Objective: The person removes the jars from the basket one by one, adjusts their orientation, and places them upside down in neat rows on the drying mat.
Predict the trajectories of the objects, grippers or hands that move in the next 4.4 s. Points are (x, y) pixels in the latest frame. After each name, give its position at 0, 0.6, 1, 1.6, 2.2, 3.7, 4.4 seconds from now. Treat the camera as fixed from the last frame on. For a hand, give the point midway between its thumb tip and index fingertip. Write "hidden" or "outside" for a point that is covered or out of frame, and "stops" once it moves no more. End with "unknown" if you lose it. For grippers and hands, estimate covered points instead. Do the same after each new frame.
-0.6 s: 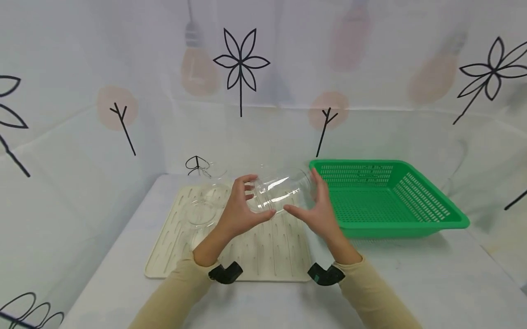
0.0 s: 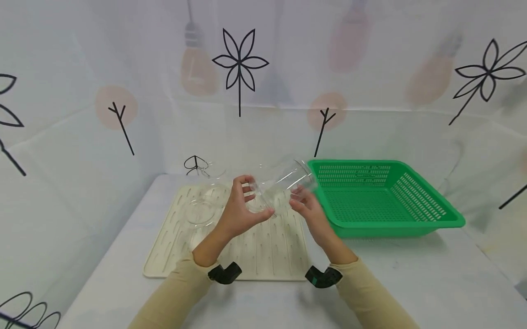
clear plastic jar: (285, 186) (279, 187) (277, 186) (273, 187) (263, 200) (261, 224) (260, 224)
left hand: (270, 194) (274, 202) (266, 197) (223, 197) (193, 215) (174, 245) (170, 246)
right hand: (299, 195) (301, 184) (298, 183) (290, 186) (282, 198) (277, 220) (292, 210)

